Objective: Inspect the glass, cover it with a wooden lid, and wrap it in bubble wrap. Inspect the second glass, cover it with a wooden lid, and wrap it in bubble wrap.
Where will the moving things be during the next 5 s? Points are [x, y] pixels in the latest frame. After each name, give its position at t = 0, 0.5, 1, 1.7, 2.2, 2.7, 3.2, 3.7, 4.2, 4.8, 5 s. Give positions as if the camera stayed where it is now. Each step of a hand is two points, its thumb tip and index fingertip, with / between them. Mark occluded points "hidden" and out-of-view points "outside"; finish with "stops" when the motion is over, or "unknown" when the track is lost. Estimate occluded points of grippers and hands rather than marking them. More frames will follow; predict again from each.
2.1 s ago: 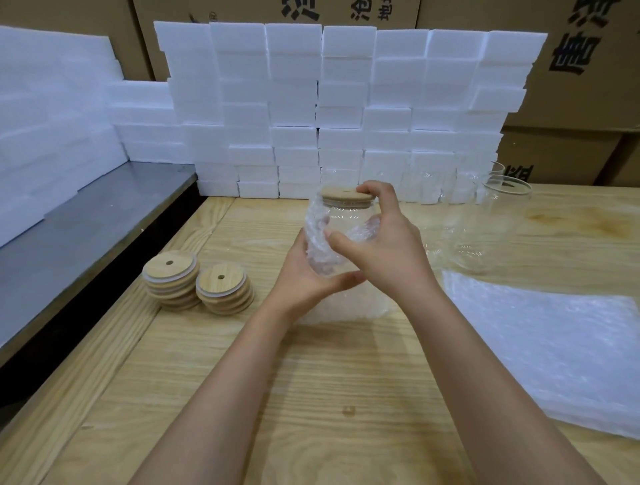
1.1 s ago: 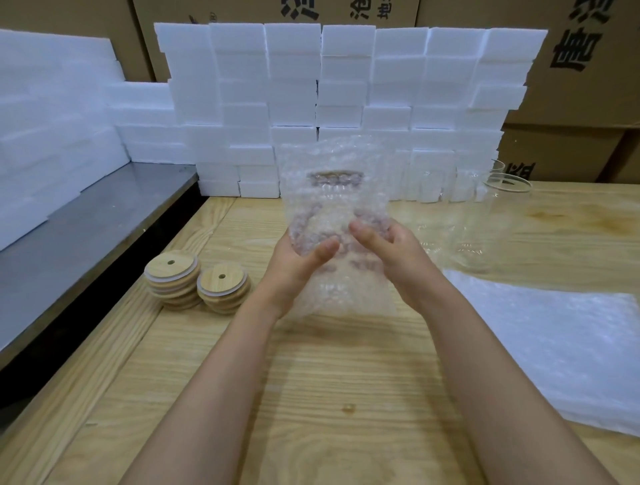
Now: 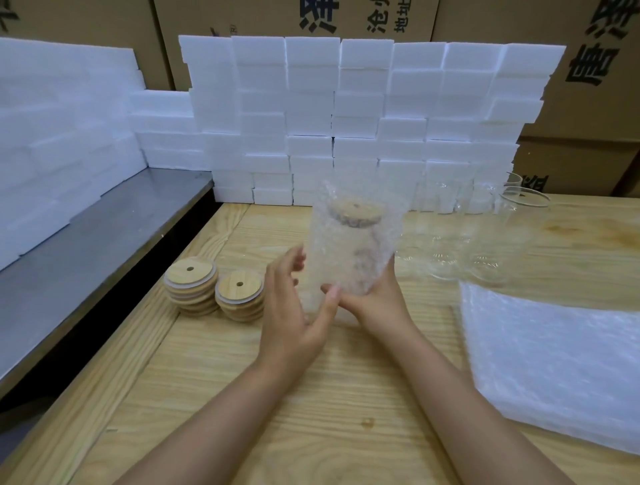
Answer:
clear glass with wooden lid: [349, 252] [274, 206] [244, 193] [247, 197] stops
bubble wrap bag: [351, 245] [273, 200] [243, 189] [247, 193] stops
clear drinking glass: hidden [341, 198] [341, 198] [355, 207] [348, 255] [372, 264] [369, 269] [384, 281] [387, 285] [363, 268] [360, 268]
left hand: [337, 287]/[311, 246] [304, 282]/[301, 307] [295, 277]/[296, 298] [308, 278]/[310, 304] [358, 290]/[303, 232] [393, 298]/[347, 240] [368, 293]/[348, 241] [368, 288]/[359, 242] [372, 292]/[361, 242] [379, 283]/[347, 235] [385, 288]/[345, 233]
right hand: [320, 292]/[357, 244] [252, 230]/[292, 197] [223, 223]/[273, 180] [350, 210]/[341, 178] [344, 273]/[328, 241] [346, 298]/[395, 250] [349, 293]/[394, 242] [353, 275]/[405, 260] [378, 259]/[410, 264] [345, 300]/[377, 240] [361, 289]/[375, 238]

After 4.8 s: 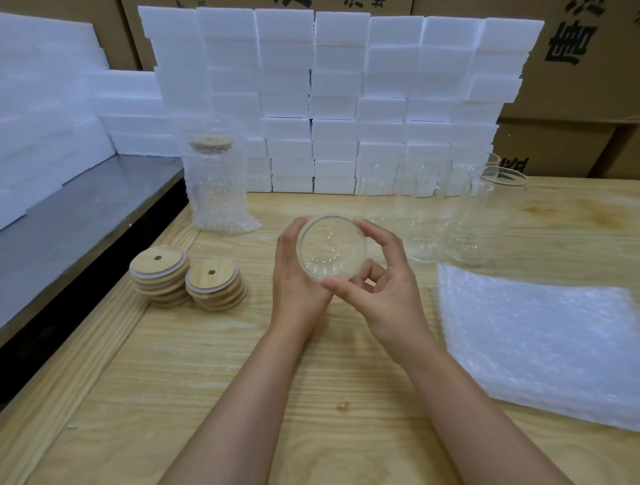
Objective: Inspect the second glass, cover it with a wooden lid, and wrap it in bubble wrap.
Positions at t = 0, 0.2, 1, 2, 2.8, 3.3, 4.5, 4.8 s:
clear drinking glass: [332, 250] [329, 249] [362, 268] [331, 234] [336, 254] [335, 256] [331, 254] [327, 255]
left hand: [355, 266]/[320, 218] [360, 271]/[318, 215] [355, 282]/[339, 226] [328, 238]/[298, 203] [320, 237]/[294, 229] [325, 235]/[302, 227] [305, 231]/[348, 251] [297, 229]/[348, 242]
right hand: [318, 284]/[349, 221] [334, 272]/[347, 219] [340, 260]/[383, 243] [320, 298]/[366, 225] [352, 255]/[360, 229] [335, 257]/[354, 233] [317, 299]/[354, 227] [334, 288]/[350, 225]

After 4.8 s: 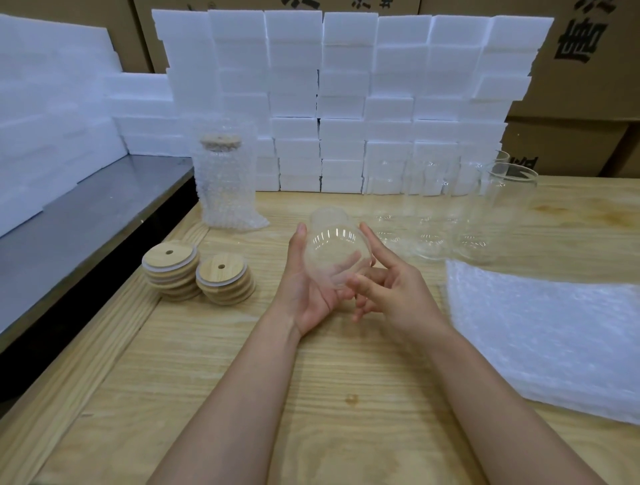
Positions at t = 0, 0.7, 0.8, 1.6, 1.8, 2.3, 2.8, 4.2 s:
clear drinking glass: [336, 248] [347, 251] [346, 249] [347, 252] [347, 252] [334, 248] [343, 240] [342, 231]
left hand: [306, 224]/[356, 239] [325, 226]/[346, 235] [322, 227]/[333, 235] [313, 228]/[369, 240] [320, 229]/[369, 243] [301, 225]/[352, 230] [304, 216]/[364, 233] [338, 229]/[340, 223]
right hand: [343, 282]/[358, 220] [350, 242]/[362, 239] [334, 256]/[363, 237] [379, 244]/[370, 230] [369, 234]/[370, 242] [310, 274]/[356, 219] [334, 254]/[368, 217] [379, 256]/[343, 270]

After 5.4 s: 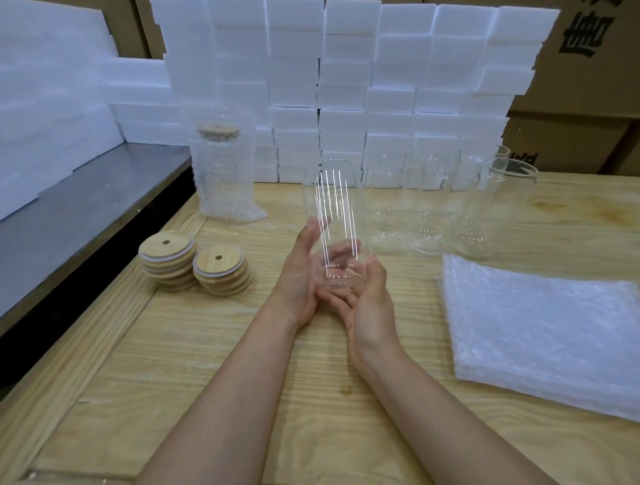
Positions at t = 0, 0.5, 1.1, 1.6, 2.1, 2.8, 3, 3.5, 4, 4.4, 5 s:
clear drinking glass: [336, 220] [332, 218] [344, 222] [333, 218] [344, 219] [361, 219] [359, 217] [358, 211] [343, 226] [335, 225] [352, 225]
left hand: [321, 221]/[345, 221] [332, 225]/[328, 208] [316, 221]/[348, 222] [322, 217]/[329, 216] [325, 211]/[331, 206] [352, 227]/[357, 237] [350, 234]/[355, 233] [316, 211]/[333, 218] [314, 220]/[342, 225] [317, 220]/[329, 215] [343, 239]/[331, 213]
right hand: [359, 257]/[339, 254] [316, 264]/[362, 238] [373, 255]/[357, 246] [339, 251]/[371, 234] [328, 256]/[373, 240] [386, 255]/[373, 253] [391, 246]/[390, 242] [357, 245]/[382, 235] [377, 247]/[351, 256] [323, 248]/[368, 235] [362, 248]/[362, 243]

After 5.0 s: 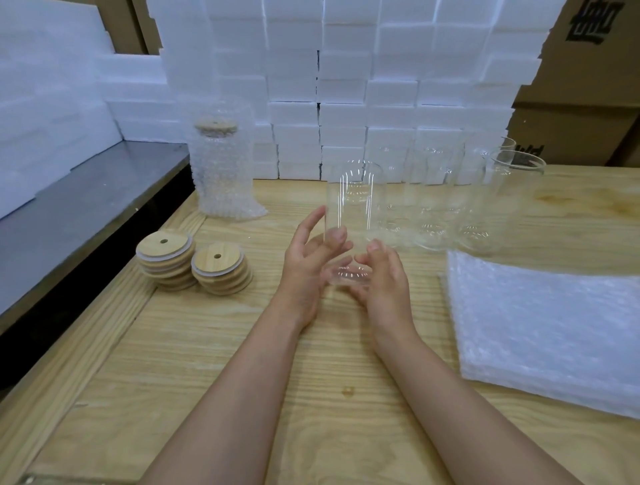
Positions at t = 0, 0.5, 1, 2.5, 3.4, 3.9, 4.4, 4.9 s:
clear drinking glass: [353, 222] [352, 214] [363, 235] [343, 238] [363, 246] [369, 242] [354, 229] [347, 245]
left hand: [344, 236]/[331, 210] [375, 259]/[331, 199] [368, 266]/[329, 204] [381, 270]/[334, 201] [382, 266]/[333, 210] [370, 266]/[330, 207] [378, 268]/[327, 203] [378, 270]/[327, 209]
right hand: [364, 245]/[363, 239] [325, 273]/[368, 219] [327, 271]/[366, 214] [350, 269]/[372, 209] [342, 265]/[368, 222] [341, 275]/[362, 222] [336, 271]/[373, 211] [339, 273]/[371, 212]

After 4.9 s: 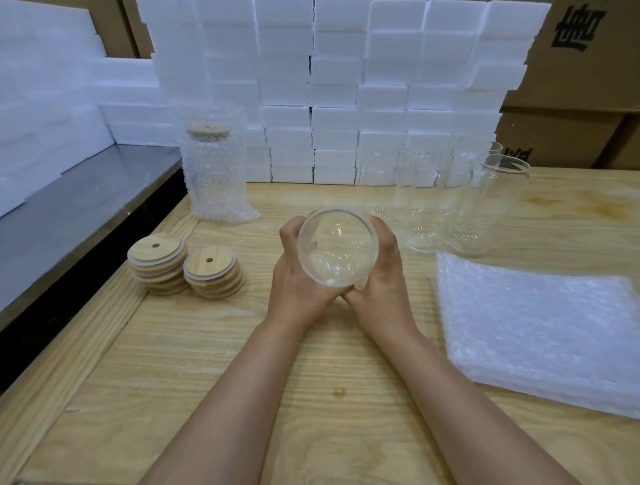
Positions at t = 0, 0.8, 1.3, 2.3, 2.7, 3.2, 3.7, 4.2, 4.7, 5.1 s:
clear drinking glass: [338, 248] [354, 230] [353, 231] [354, 234] [352, 228] [340, 214] stops
round wooden lid: [209, 261] [208, 262] [266, 214] [356, 184] [357, 180] [345, 168] stops
bubble wrap bag: [542, 322] [542, 322] [542, 322] [542, 322] [542, 322] [532, 325] [530, 240] [374, 296] [374, 310] [372, 317]
left hand: [369, 272]/[318, 213] [255, 274]/[243, 235] [260, 208]/[259, 184] [344, 172]/[359, 162] [367, 253]/[305, 211] [346, 246]/[309, 234] [296, 230]/[306, 237] [344, 241]/[343, 254] [336, 257]/[347, 264] [315, 237]/[328, 215]
right hand: [330, 276]/[361, 216] [324, 273]/[369, 226] [323, 273]/[369, 227] [319, 273]/[367, 227] [326, 270]/[388, 214] [527, 262]/[552, 265] [538, 223]/[533, 213] [356, 288]/[350, 294] [383, 267]/[380, 244] [373, 266]/[381, 277]

